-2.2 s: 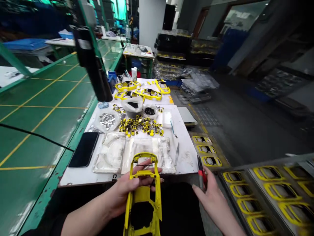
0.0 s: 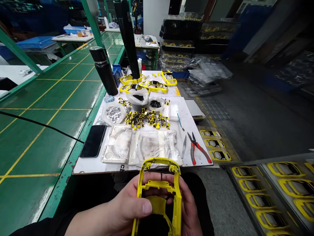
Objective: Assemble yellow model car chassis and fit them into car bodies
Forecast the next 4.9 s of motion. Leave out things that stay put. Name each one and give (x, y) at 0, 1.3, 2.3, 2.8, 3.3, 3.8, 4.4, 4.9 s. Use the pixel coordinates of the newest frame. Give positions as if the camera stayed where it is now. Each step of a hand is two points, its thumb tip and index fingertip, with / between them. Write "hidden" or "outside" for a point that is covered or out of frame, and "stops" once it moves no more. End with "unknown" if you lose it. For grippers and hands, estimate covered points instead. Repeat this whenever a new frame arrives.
yellow model car body: (158, 202) (150, 161) (143, 146) (143, 146) stops
left hand: (154, 207)/(170, 179) (149, 174)/(136, 135) (121, 157)/(118, 143) (121, 158)/(122, 142) (121, 158)/(122, 145) stops
right hand: outside/(178, 179) (151, 186)/(165, 146) (157, 155)/(144, 133) (152, 159)/(144, 134) (154, 158)/(144, 135) (154, 158)/(144, 135) (176, 127)/(183, 121) (175, 132)/(181, 126)

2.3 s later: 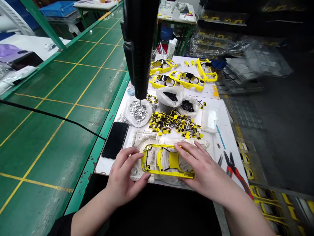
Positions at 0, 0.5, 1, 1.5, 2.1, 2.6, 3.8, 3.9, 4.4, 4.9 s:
thin blue applicator stick: (220, 136) (220, 136) (220, 136) (220, 136) (220, 136) (220, 136) (181, 169) (181, 168) (181, 169) (184, 169)
left hand: (146, 171)/(145, 155) (146, 172)/(151, 156) (145, 171)/(150, 158) (145, 169)/(148, 158) (143, 169)/(148, 158) (143, 169)/(148, 158) (153, 180)/(149, 158) stops
right hand: (184, 172)/(174, 146) (177, 175)/(174, 146) (179, 174)/(174, 148) (179, 174)/(174, 147) (218, 148)/(225, 138) (216, 153)/(221, 144) (201, 169)/(199, 169) (198, 168)/(199, 168) (198, 168)/(199, 168) (203, 171)/(204, 170)

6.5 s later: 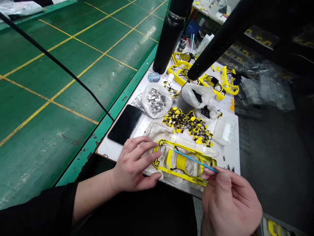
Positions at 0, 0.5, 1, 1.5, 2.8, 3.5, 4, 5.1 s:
thin blue applicator stick: (193, 160) (248, 152) (241, 149) (237, 149) (236, 152) stops
metal tweezers: (225, 174) (225, 174) (225, 174) (225, 174) (216, 171) (221, 184) (219, 184) (196, 174)
tiny silver part: hidden hidden hidden hidden hidden (165, 107) (162, 105) (179, 160)
left hand: (160, 174)/(163, 153) (153, 166)/(162, 151) (160, 107)/(156, 106) (156, 103)/(152, 104) (158, 101)/(156, 103) (163, 108)/(164, 108) (159, 105)/(162, 105) (173, 156)/(181, 158)
right hand: (219, 171)/(219, 170) (270, 174)/(270, 168) (245, 162)/(242, 154) (239, 162)/(238, 155) (216, 173)/(214, 176) (218, 182)/(216, 176) (217, 184)/(212, 177) (193, 176)/(188, 170)

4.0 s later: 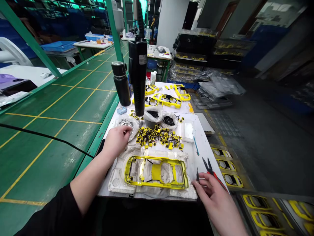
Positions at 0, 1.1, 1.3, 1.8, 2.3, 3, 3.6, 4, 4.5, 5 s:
metal tweezers: (198, 180) (156, 177) (152, 179) (150, 182) (146, 182) (138, 182) (137, 183) (139, 182) (151, 180) (157, 180)
tiny silver part: (132, 130) (136, 170) (137, 175) (138, 178) (135, 179) (130, 180) stops
left hand: (129, 131)/(133, 131) (135, 169)/(138, 168) (136, 174)/(137, 175) (137, 179)/(139, 177) (134, 180)/(136, 180) (128, 186)/(126, 183) (127, 187)/(127, 181) (126, 185)/(129, 179) (127, 184)/(129, 179) (123, 150)/(121, 153)
right hand: (194, 180)/(196, 177) (156, 180)/(151, 176) (152, 181)/(148, 179) (148, 183)/(145, 184) (145, 184)/(142, 186) (143, 181)/(143, 191) (142, 183)/(142, 190) (146, 182)/(146, 191) (157, 178)/(160, 188) (162, 180)/(162, 183)

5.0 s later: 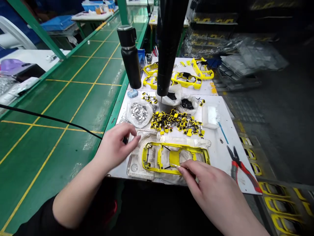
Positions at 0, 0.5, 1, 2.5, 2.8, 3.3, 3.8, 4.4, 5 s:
metal tweezers: (176, 167) (184, 172) (181, 171) (173, 166) (169, 168) (165, 166) (159, 150) (156, 148) (156, 148)
tiny silver part: hidden hidden hidden (156, 163) (155, 165) (154, 166) (153, 148) (150, 146) (150, 146)
left hand: (138, 135)/(136, 138) (144, 114)/(140, 116) (144, 117)/(140, 117) (152, 163)/(158, 165) (151, 169)/(158, 170) (149, 169)/(154, 171) (141, 151)/(142, 152) (144, 151)/(147, 149) (145, 152)/(149, 149)
right hand: (183, 168)/(182, 170) (190, 173)/(187, 177) (187, 172)/(184, 176) (174, 169)/(170, 167) (170, 171)/(165, 171) (165, 167)/(162, 170) (163, 150)/(164, 154) (160, 149)/(162, 154) (160, 149)/(162, 153)

